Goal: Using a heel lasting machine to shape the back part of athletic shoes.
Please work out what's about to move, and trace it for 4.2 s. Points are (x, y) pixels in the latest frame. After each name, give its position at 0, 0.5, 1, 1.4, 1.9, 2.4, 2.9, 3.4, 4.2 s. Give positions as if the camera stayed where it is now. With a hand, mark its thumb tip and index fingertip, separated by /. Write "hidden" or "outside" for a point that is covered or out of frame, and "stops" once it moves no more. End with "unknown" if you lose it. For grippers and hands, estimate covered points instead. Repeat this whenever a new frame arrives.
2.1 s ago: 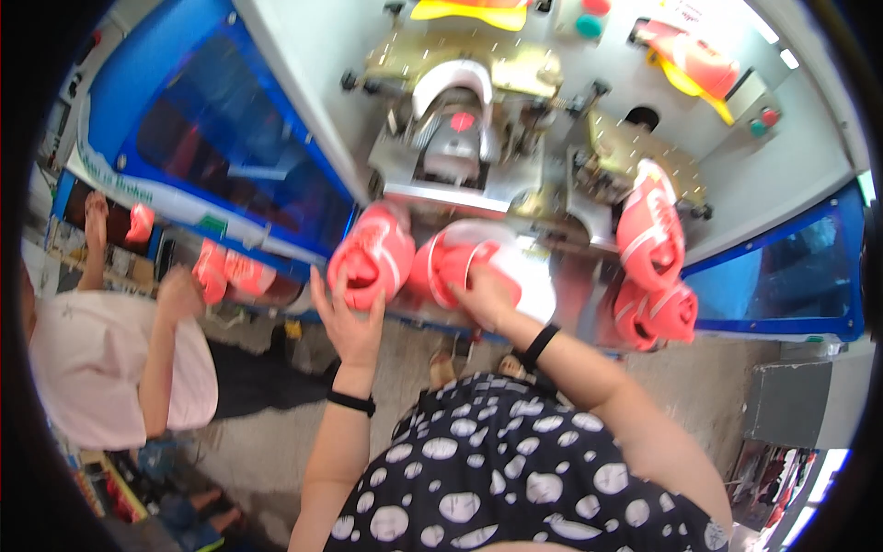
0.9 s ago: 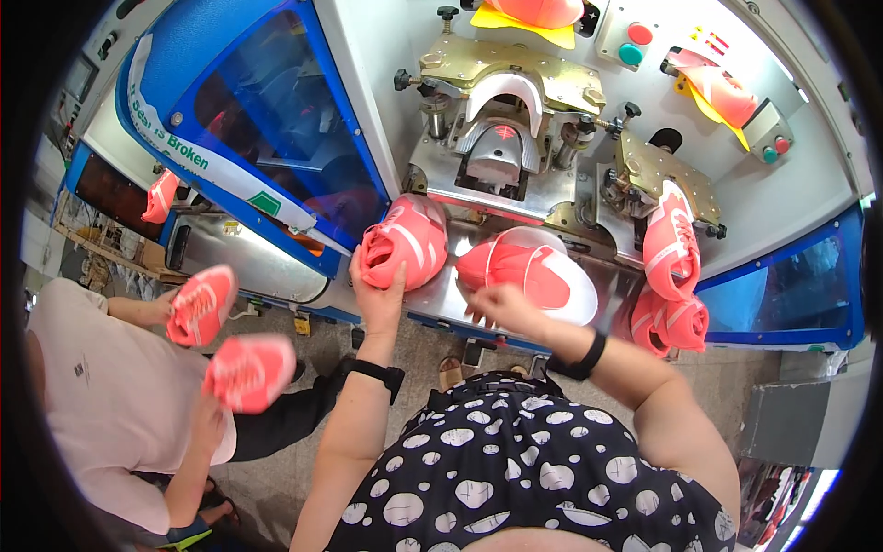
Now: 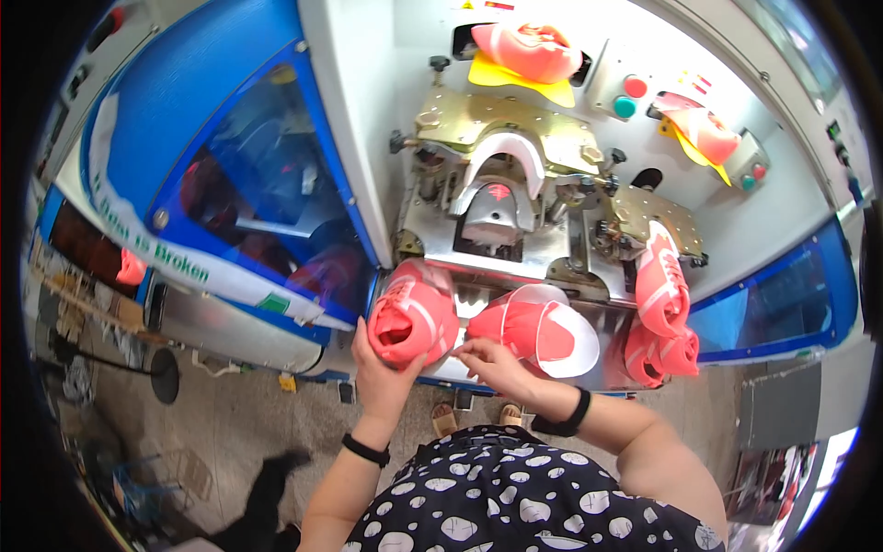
pink and white laced shoe upper: (527, 52) (517, 60) (489, 240) (487, 230) (486, 232) (487, 229) (490, 229) (495, 249) (495, 249)
pink and white laced shoe upper: (524, 326) (524, 326) (524, 326) (524, 326) (524, 326) (524, 326) (524, 326) (528, 324) (583, 121)
left hand: (422, 357)/(360, 323) (450, 359)/(449, 331) (466, 278)/(481, 270) (456, 285)/(474, 283) (457, 281)/(473, 280) (455, 287)/(471, 289) (452, 290)/(468, 292) (446, 307)/(480, 320) (469, 248)/(495, 217)
right hand: (459, 357)/(457, 357) (530, 69)/(539, 54) (483, 309)/(501, 279) (471, 278)/(483, 236) (469, 275)/(484, 235) (467, 257)/(486, 226) (471, 260)/(488, 221) (530, 318)/(533, 325) (603, 224)/(619, 200)

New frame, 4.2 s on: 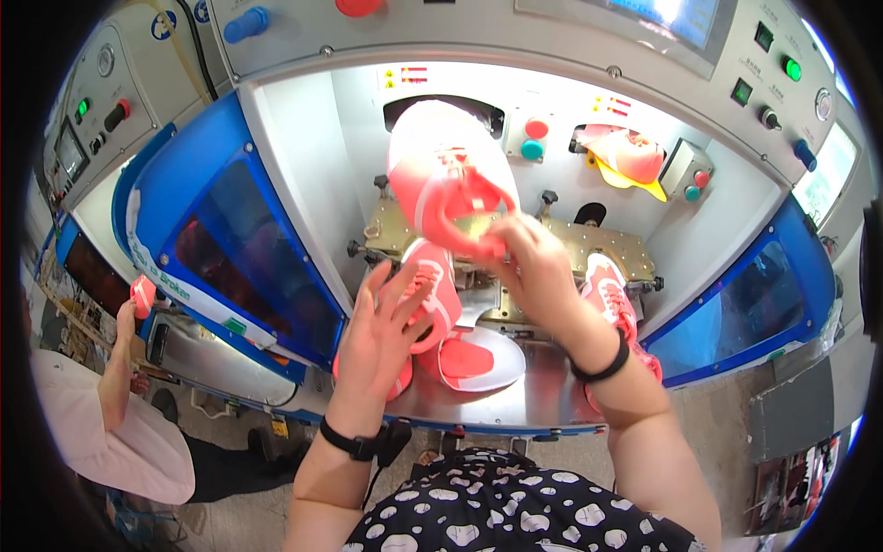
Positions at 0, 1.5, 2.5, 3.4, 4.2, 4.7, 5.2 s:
pink and white laced shoe upper: (625, 152) (625, 152) (625, 152) (625, 152) (611, 342) (599, 305) (600, 301)
pink and white laced shoe upper: (608, 297) (601, 312) (323, 335) (380, 358) (367, 365) stops
pink and white laced shoe upper: (450, 177) (442, 122) stops
left hand: (364, 290)/(389, 266) (601, 338)/(583, 337) (306, 388)/(305, 360) (400, 389)/(386, 364) (586, 381)/(582, 364) (593, 336)/(592, 336) (596, 336)/(593, 336)
right hand: (486, 262)/(497, 238) (576, 441)/(576, 434) (518, 416)/(511, 402) (692, 193)/(710, 181) (613, 396)/(622, 383) (605, 316)/(614, 293) (601, 318)/(601, 298)

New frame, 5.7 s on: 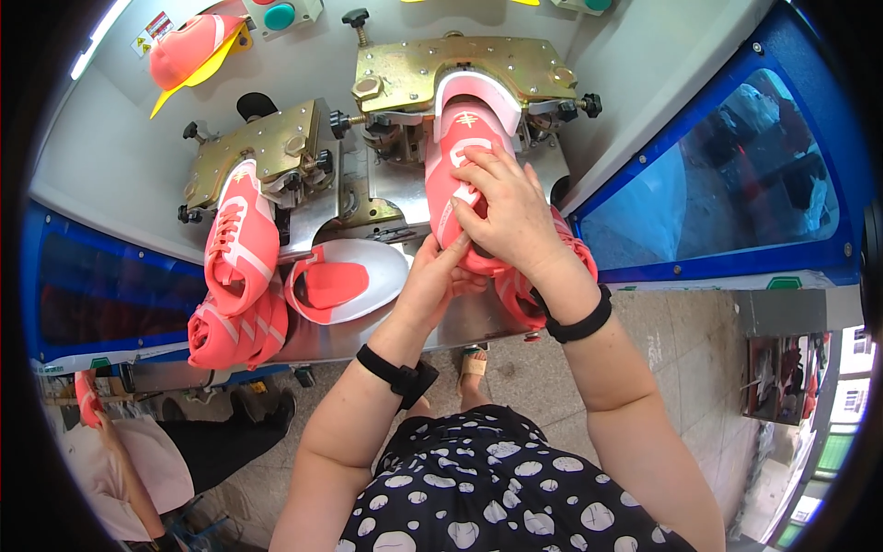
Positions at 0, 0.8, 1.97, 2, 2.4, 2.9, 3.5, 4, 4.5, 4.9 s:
pink and white laced shoe upper: (466, 172) (472, 176) (479, 189) stops
pink and white laced shoe upper: (346, 280) (346, 280) (429, 122) (440, 81) outside outside stops
left hand: (462, 230)/(469, 225) (461, 240)/(466, 251) (290, 259)/(338, 203) (291, 260)/(341, 205) (278, 310)/(302, 294) (266, 349)/(281, 341) (273, 380)/(285, 380) (206, 379)/(191, 371) (258, 312)/(241, 294) (241, 302)/(235, 292)
right hand: (465, 201)/(463, 170) (460, 205)/(457, 164) (459, 287)/(477, 275) (476, 250)/(500, 227) outside (558, 29)/(550, 17) (441, 375)/(439, 372) (461, 371)/(464, 366) (434, 386)/(434, 382) (361, 384)/(363, 372)

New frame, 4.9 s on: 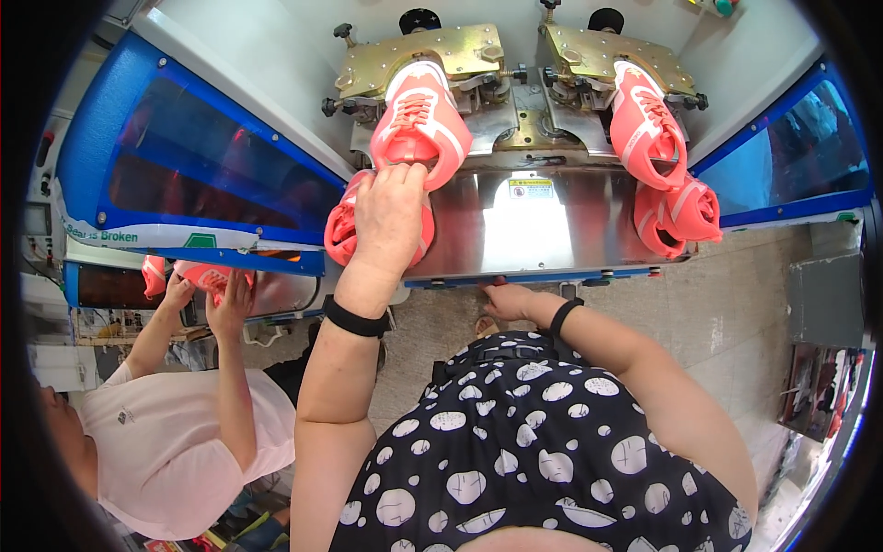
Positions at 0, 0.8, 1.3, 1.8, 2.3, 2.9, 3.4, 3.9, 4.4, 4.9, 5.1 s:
pink and white laced shoe upper: (419, 127) (346, 211) (388, 212) (388, 212) hidden hidden hidden hidden hidden hidden hidden
pink and white laced shoe upper: (647, 127) (647, 127) (647, 127) (641, 123) (397, 134) (325, 215) (329, 223) stops
pink and white laced shoe upper: outside outside outside outside outside outside outside (411, 128) (423, 120) stops
left hand: (421, 187)/(418, 175) (333, 238)/(315, 201) (589, 186)/(575, 177) (635, 142)/(633, 162) (357, 235)/(330, 195) (339, 238)/(311, 214) (412, 262)/(402, 248) (405, 206)/(423, 183) (406, 181)/(431, 168) (399, 178)/(425, 166) (397, 179)/(426, 169)
right hand: (486, 311)/(486, 301) (593, 296)/(594, 292) (631, 287)/(641, 270) (685, 184)/(665, 185) (583, 234)/(554, 191) (357, 173)/(330, 138) outside (426, 214)/(423, 195) (400, 175)/(388, 125) (397, 165)/(389, 120) (387, 142)/(404, 100)

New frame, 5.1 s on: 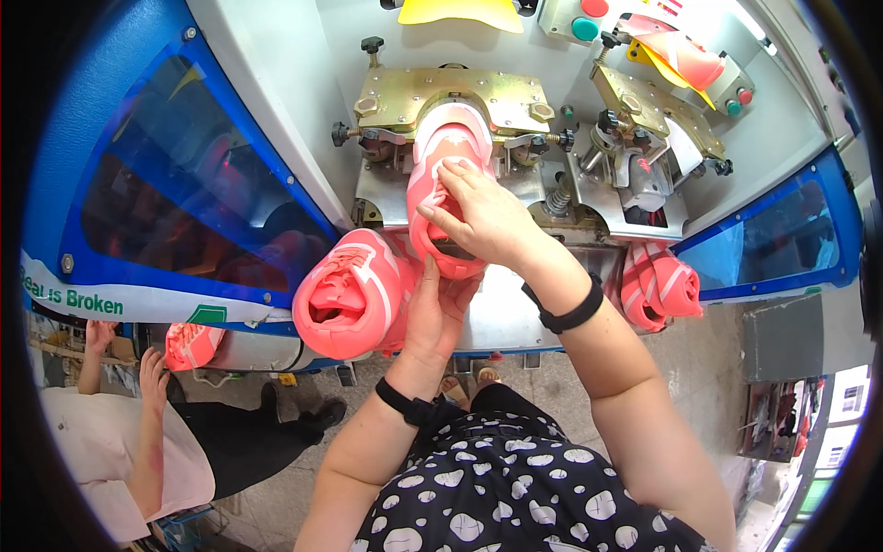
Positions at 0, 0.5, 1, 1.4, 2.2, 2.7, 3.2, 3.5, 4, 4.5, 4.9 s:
pink and white laced shoe upper: (675, 51) (675, 51) (675, 51) (674, 52) (712, 161) (658, 217) (648, 211) stops
left hand: (426, 254)/(450, 244) (420, 262)/(446, 254) (413, 272)/(435, 262) (523, 297)/(546, 310) (619, 288)/(621, 284) (645, 252)/(643, 242) (645, 242)/(637, 242) (645, 242)/(636, 239) (645, 244)/(635, 239) (643, 244)/(638, 247) (628, 250)/(631, 260)
right hand: (428, 215)/(447, 168) (426, 220)/(449, 170) (491, 162)/(500, 129) (719, 60)/(727, 62) (700, 225)/(715, 214) (668, 269)/(681, 245) (650, 226)/(654, 202) (652, 225)/(653, 201) (653, 225)/(655, 202) (641, 219)/(643, 188) (637, 228)/(642, 189)

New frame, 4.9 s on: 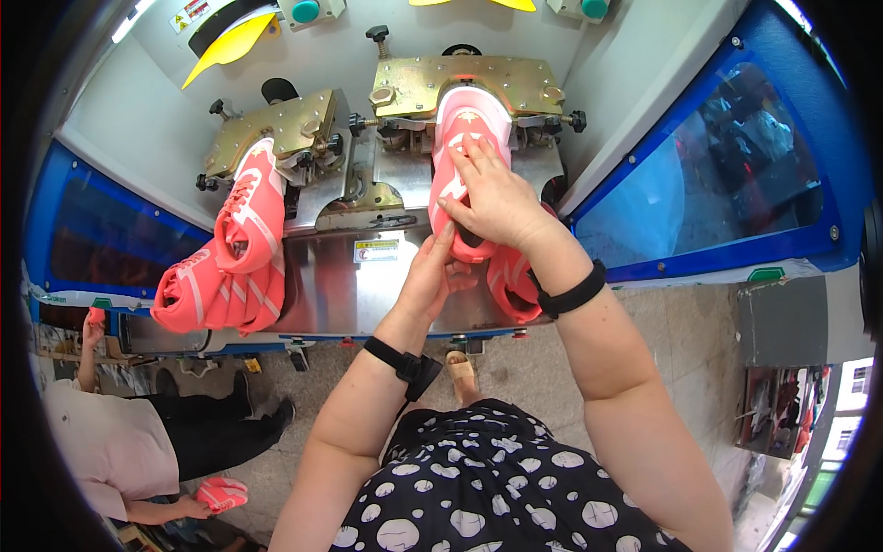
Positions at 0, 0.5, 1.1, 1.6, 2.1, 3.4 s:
nested stack of pink shoe uppers: (516, 280) (516, 280) (564, 268) (502, 279) (454, 292) (218, 438)
left hand: (445, 224)/(464, 235) (441, 226)/(456, 238) (549, 311)/(559, 262) (462, 329)/(460, 304) (429, 356)/(429, 326) (209, 463)/(209, 446)
right hand: (448, 196)/(461, 147) (456, 199)/(465, 151) (557, 310)/(542, 302) (525, 295)/(515, 300) (486, 283)/(466, 280) (291, 297)/(306, 309)

